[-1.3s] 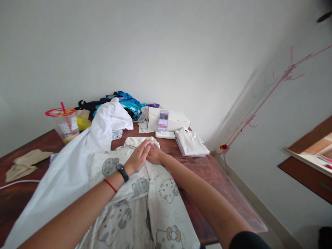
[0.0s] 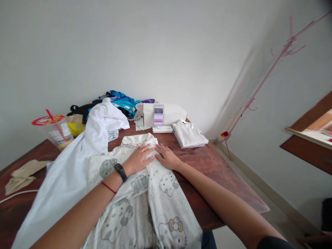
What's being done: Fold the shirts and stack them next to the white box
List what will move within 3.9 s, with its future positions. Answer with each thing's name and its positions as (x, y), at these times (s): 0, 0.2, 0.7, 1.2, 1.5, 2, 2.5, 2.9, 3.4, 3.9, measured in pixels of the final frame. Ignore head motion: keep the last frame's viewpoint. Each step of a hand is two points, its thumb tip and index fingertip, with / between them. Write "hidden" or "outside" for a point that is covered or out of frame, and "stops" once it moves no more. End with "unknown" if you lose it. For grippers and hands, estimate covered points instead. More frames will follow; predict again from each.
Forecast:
left hand: (154, 158)/(155, 149) (154, 158)/(155, 149) (154, 157)/(155, 149) (153, 155)/(154, 148) (151, 151)/(156, 151) stops

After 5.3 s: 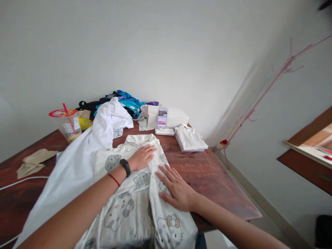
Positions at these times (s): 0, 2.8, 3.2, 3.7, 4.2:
white Hello Kitty print shirt: (140, 192) (137, 186) stops
left hand: (153, 155)/(158, 150) (132, 144)/(131, 141) (130, 146)/(132, 148) (134, 146)/(136, 145) (132, 150)/(137, 144)
right hand: (161, 196)/(156, 173) (152, 151)/(150, 147) stops

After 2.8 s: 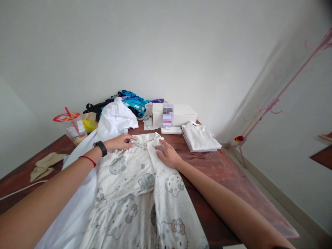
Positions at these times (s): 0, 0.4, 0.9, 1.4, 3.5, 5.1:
white Hello Kitty print shirt: (143, 190) (143, 189) (143, 189) (142, 188) (141, 191) (152, 198)
left hand: (135, 146)/(135, 142) (134, 147)/(136, 149) (138, 147)/(140, 146) (136, 151)/(141, 145) (113, 152)/(109, 144) (148, 153)/(144, 144)

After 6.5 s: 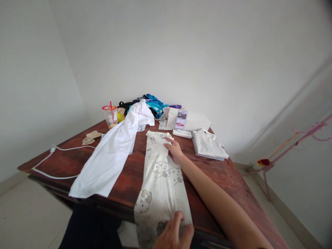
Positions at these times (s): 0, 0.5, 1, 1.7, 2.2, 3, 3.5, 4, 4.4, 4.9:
white Hello Kitty print shirt: (162, 185) (162, 186) (162, 181) (161, 180) (160, 179) (162, 178) (161, 172) (178, 175) (179, 178) (181, 184)
right hand: (163, 145)/(165, 137) (165, 146)/(165, 137) (167, 148)/(166, 143) (170, 149)/(168, 145) (170, 149)/(167, 148) (172, 146)/(170, 144) (170, 172)/(171, 162) (188, 165)/(189, 159) (199, 187)/(197, 170) (224, 225)/(213, 204)

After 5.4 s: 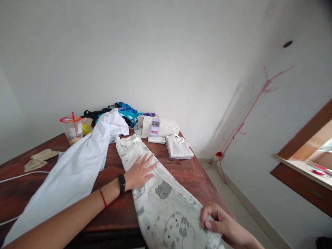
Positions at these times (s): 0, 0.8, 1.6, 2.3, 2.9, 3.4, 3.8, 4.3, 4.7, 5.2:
white Hello Kitty print shirt: (158, 190) (150, 183) (150, 179) (143, 169) (141, 165) (143, 167) (144, 171) (153, 196) (154, 195) (148, 202)
left hand: (152, 175)/(158, 165) (167, 237)/(169, 207) (144, 177)/(156, 176) (137, 173)/(127, 158) (144, 188)/(149, 179) (139, 183)/(132, 164) (132, 173)/(132, 162) (115, 220)/(146, 203) (127, 207)/(148, 193) (123, 217)/(145, 203)
right hand: (203, 223)/(201, 225) (187, 195)/(180, 179) (178, 161)/(178, 170) (153, 153)/(154, 157) (150, 150)/(152, 151) (153, 159)/(156, 154) (164, 178)/(161, 167) (178, 202)/(170, 192) (174, 198)/(166, 182) (172, 235)/(161, 201)

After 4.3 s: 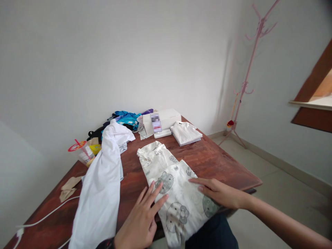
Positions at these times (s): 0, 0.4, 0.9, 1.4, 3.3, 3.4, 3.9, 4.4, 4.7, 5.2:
white Hello Kitty print shirt: (174, 188) (175, 187) (172, 195) (167, 188) (166, 178) (168, 177) (167, 178) (167, 177) (167, 177) (168, 181)
left hand: (147, 220)/(169, 196) (155, 205)/(169, 188) (154, 214)/(169, 197) (155, 201)/(157, 190) (164, 169)/(163, 160) (164, 168)/(161, 159) (158, 167)/(156, 159) (158, 167)/(155, 159) (158, 167)/(155, 159) (152, 167)/(144, 156)
right hand: (199, 187)/(188, 179) (195, 183)/(182, 171) (203, 216)/(183, 190) unknown

